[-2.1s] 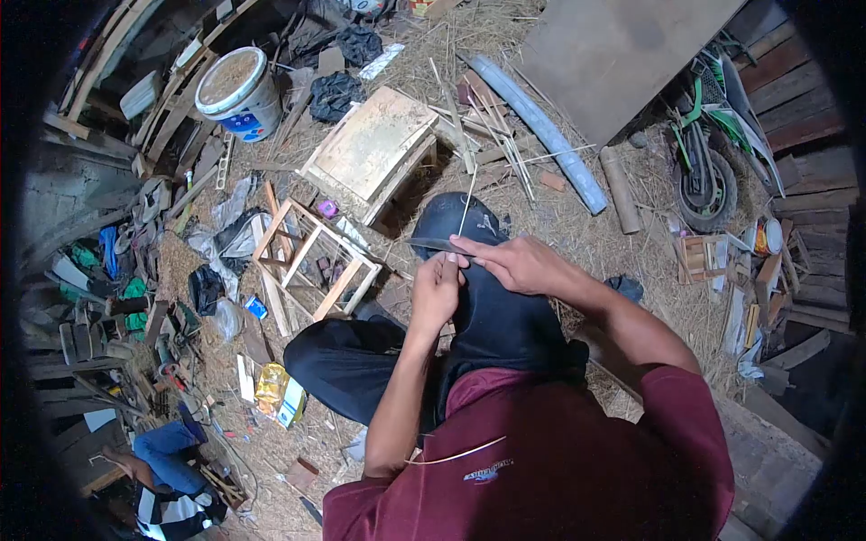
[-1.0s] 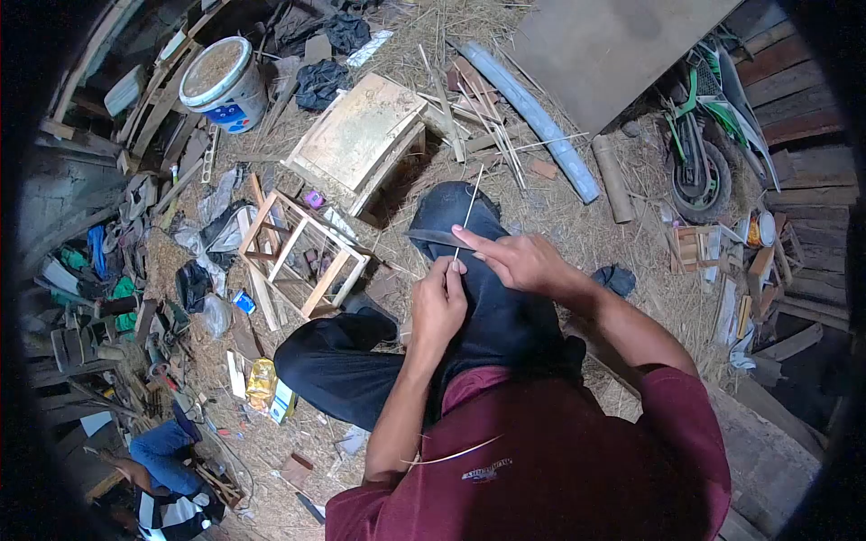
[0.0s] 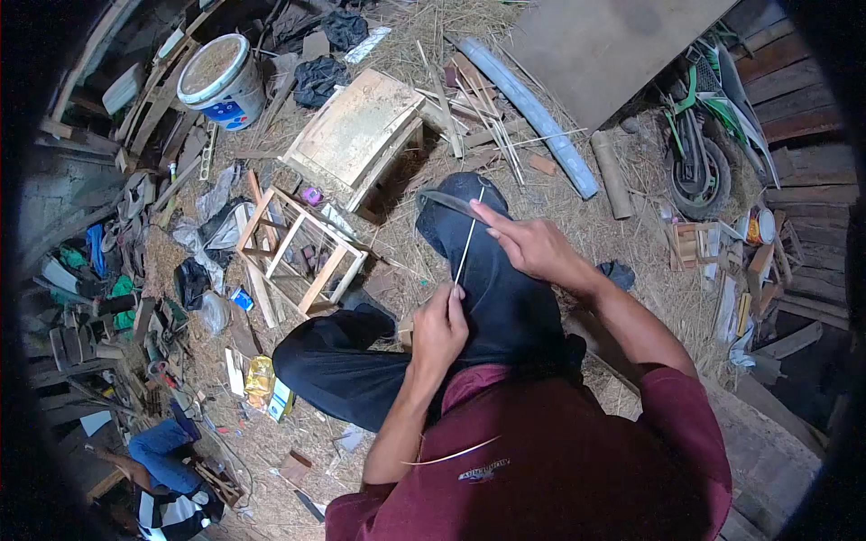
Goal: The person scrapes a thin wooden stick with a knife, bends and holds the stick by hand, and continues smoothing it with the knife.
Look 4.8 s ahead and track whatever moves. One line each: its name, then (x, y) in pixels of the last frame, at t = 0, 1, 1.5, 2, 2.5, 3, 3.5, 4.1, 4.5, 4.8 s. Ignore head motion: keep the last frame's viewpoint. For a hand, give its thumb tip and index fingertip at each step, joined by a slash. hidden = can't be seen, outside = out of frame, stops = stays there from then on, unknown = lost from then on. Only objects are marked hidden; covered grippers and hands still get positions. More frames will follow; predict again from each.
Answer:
black-handled knife: (463, 207) (499, 181) (323, 102) (283, 117) (248, 187) (250, 191) (260, 188) (264, 209) (260, 169) (245, 209)
thin wooden stick: (467, 243) (432, 270) (322, 203) (223, 184) (193, 226) (198, 241) (203, 248) (208, 253) (246, 262) (271, 261)
left hand: (453, 293)/(458, 293) (423, 321)/(427, 320) (333, 265)/(342, 263) (238, 206)/(243, 200) (204, 233)/(206, 221) (203, 245)/(204, 235) (191, 258)/(193, 247) (189, 263)/(190, 252) (215, 240)/(218, 229) (247, 223)/(251, 208)
right hand: (496, 235)/(477, 201) (512, 205)/(510, 169) (305, 155)/(306, 140) (275, 146)/(283, 136) (256, 223)/(258, 211) (262, 228)/(266, 223) (273, 227)/(279, 220) (287, 249)/(293, 235) (266, 182)/(269, 179) (268, 218)/(240, 198)

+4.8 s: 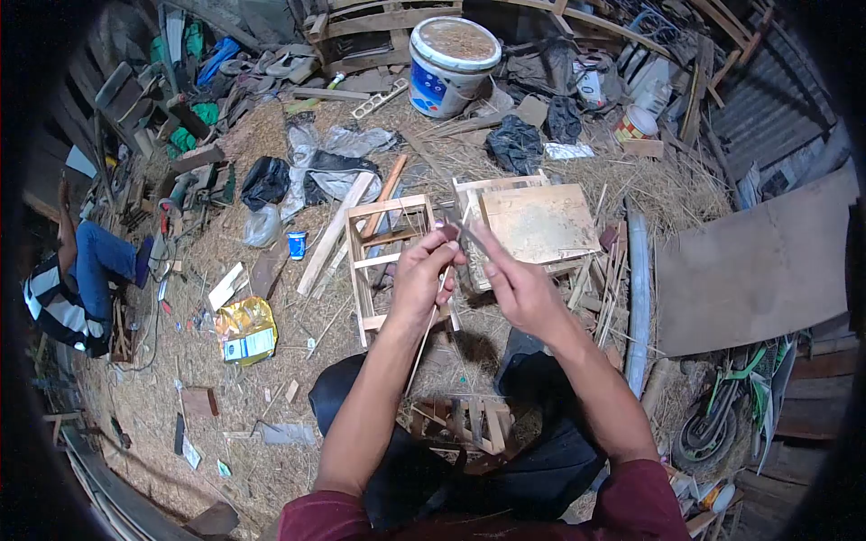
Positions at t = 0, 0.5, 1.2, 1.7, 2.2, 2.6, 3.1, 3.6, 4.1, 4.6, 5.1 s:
black-handled knife: (474, 237) (461, 231) (485, 252) (548, 219) (550, 211) (562, 202) (590, 331) (582, 378) (588, 383) (578, 389) (585, 392)
thin wooden stick: (437, 298) (439, 306) (456, 317) (454, 311) (457, 306) (463, 309) (514, 397) (558, 408) (541, 440) stops
left hand: (452, 244)/(460, 230) (460, 254)/(474, 245) (479, 266)/(488, 238) (475, 260)/(484, 229) (479, 255)/(485, 225) (484, 263)/(497, 231) (564, 344)/(563, 357) (586, 381)/(576, 391) (589, 396)/(580, 407) (583, 398)/(576, 408) (591, 399)/(582, 411)
right hand: (488, 270)/(481, 223) (493, 260)/(477, 221) (511, 244)/(514, 268) (562, 220)/(558, 245) (565, 214)/(561, 243) (573, 203)/(572, 230) (614, 336)/(607, 346) (607, 383)/(601, 391) (610, 389)/(605, 396) (604, 392)/(598, 402) (608, 398)/(600, 406)

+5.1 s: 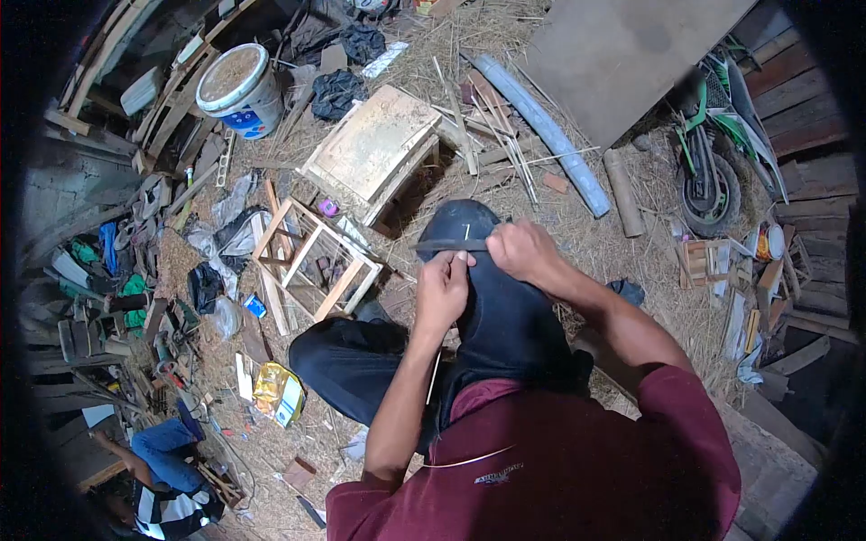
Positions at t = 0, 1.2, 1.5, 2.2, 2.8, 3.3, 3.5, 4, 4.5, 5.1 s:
black-handled knife: (470, 245) (460, 243) (451, 250) (466, 222) (454, 241) (462, 228) (463, 221) (461, 253) (467, 260) (459, 243)
thin wooden stick: (449, 311) (448, 314) (440, 320) (433, 356) (439, 307) (442, 352) (432, 343) (455, 311) (453, 332) (443, 299)
left hand: (463, 251)/(470, 265) (461, 253)/(466, 260) (455, 265)/(464, 274) (439, 311)/(454, 330) (452, 253)/(456, 264) (451, 308)/(458, 317) (438, 297)/(447, 304) (458, 264)/(470, 272) (455, 289)/(467, 302) (452, 250)/(466, 253)
right hand: (494, 235)/(504, 246) (496, 266)/(473, 234) (488, 270)/(460, 239) (493, 250)/(477, 218) (487, 262)/(445, 237) (500, 247)/(459, 225) (495, 246)/(466, 217) (502, 266)/(462, 249) (504, 270)/(460, 255) (493, 261)/(455, 235)

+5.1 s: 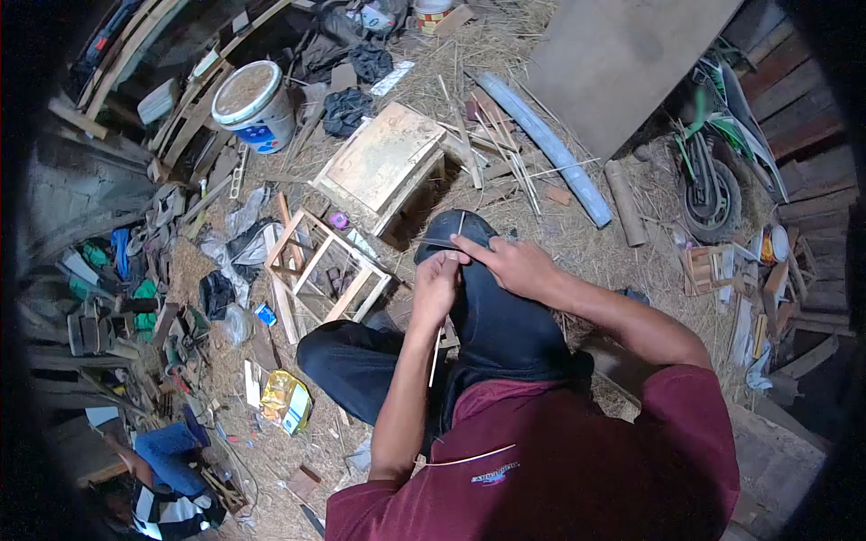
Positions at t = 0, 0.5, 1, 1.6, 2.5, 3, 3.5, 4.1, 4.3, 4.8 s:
black-handled knife: (460, 245) (458, 234) (454, 237) (472, 214) (478, 220) (467, 249) (480, 220) (370, 98) (370, 111) (345, 111)
thin wooden stick: (445, 298) (441, 329) (445, 296) (434, 329) (454, 349) (463, 317) (426, 344) (345, 191) (339, 204) (324, 201)
left hand: (454, 251)/(467, 255) (447, 287)/(460, 297) (451, 251)/(457, 253) (435, 290)/(447, 290) (456, 310)/(464, 311) (468, 279)/(471, 282) (421, 307)/(434, 307) (339, 193)/(353, 196) (335, 205)/(347, 206) (320, 199)/(336, 198)
right hand: (492, 261)/(456, 237) (492, 249)/(456, 226) (488, 251)/(451, 230) (498, 235)/(470, 201) (501, 241)/(475, 210) (502, 264)/(464, 240) (502, 240)/(477, 201) (348, 112)/(354, 118) (350, 120)/(357, 129) (327, 125)/(334, 131)

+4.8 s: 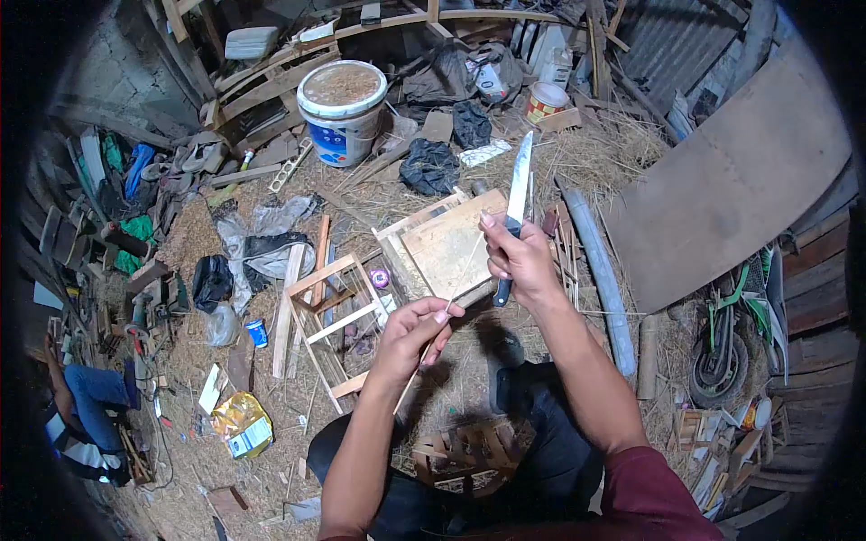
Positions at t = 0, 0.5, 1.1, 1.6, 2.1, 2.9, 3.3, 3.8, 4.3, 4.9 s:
black-handled knife: (516, 216) (485, 243) (440, 281) (502, 237) (480, 256) (469, 277) (469, 267) (447, 287) (437, 305) (438, 300)
thin wooden stick: (445, 312) (418, 346) (378, 306) (407, 288) (423, 324) (426, 304) (421, 291) (425, 298) (427, 303) (427, 306)
left hand: (445, 312)/(460, 313) (426, 305)/(442, 309) (349, 285)/(356, 279) (392, 297)/(400, 288) (424, 324)/(422, 328) (408, 316)/(408, 328) (408, 300)/(405, 314) (416, 308)/(408, 313) (417, 318)/(413, 318) (417, 316)/(411, 317)
right hand: (487, 220)/(489, 230) (489, 234)/(469, 229) (434, 297)/(436, 285) (483, 239)/(482, 243) (481, 262)/(480, 254) (493, 294)/(474, 274) (492, 284)/(474, 264) (468, 296)/(446, 276) (464, 306)/(445, 295) (464, 305)/(452, 293)

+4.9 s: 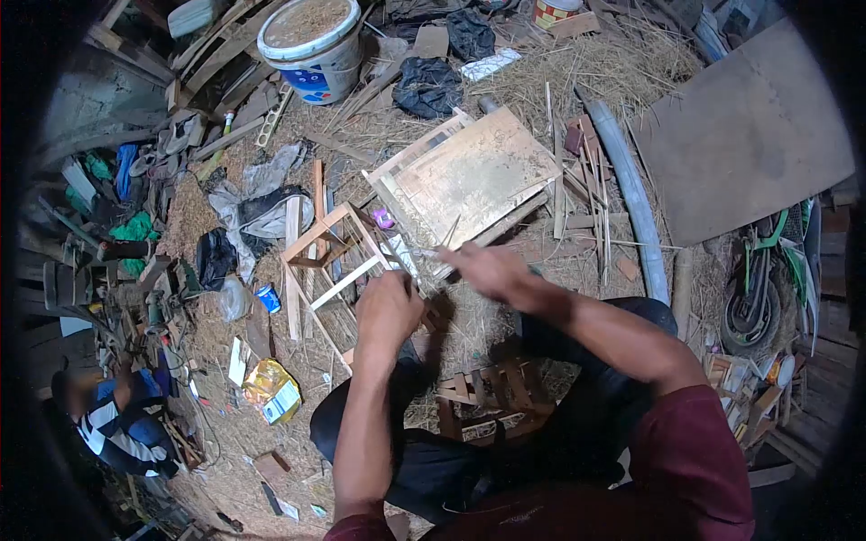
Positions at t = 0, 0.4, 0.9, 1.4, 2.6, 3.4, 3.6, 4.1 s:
black-handled knife: (441, 254) (448, 254) (431, 280) (446, 268) (496, 199) (484, 182) (478, 189) (500, 195)
thin wooden stick: (425, 270) (418, 277) (420, 278) (422, 283) (417, 271) (465, 293) (462, 307) (459, 323)
left hand: (413, 285)/(407, 285) (402, 287)/(395, 287) (411, 293)/(404, 292) (414, 295)/(409, 298) (409, 289)/(409, 296) (469, 304)/(480, 312) stops
right hand: (472, 260)/(458, 243) (482, 259)/(458, 238) (458, 296)/(429, 276) (475, 285)/(440, 266) (485, 197)/(486, 213) (465, 182)/(463, 185) (457, 192)/(457, 196) (502, 170)/(482, 188)

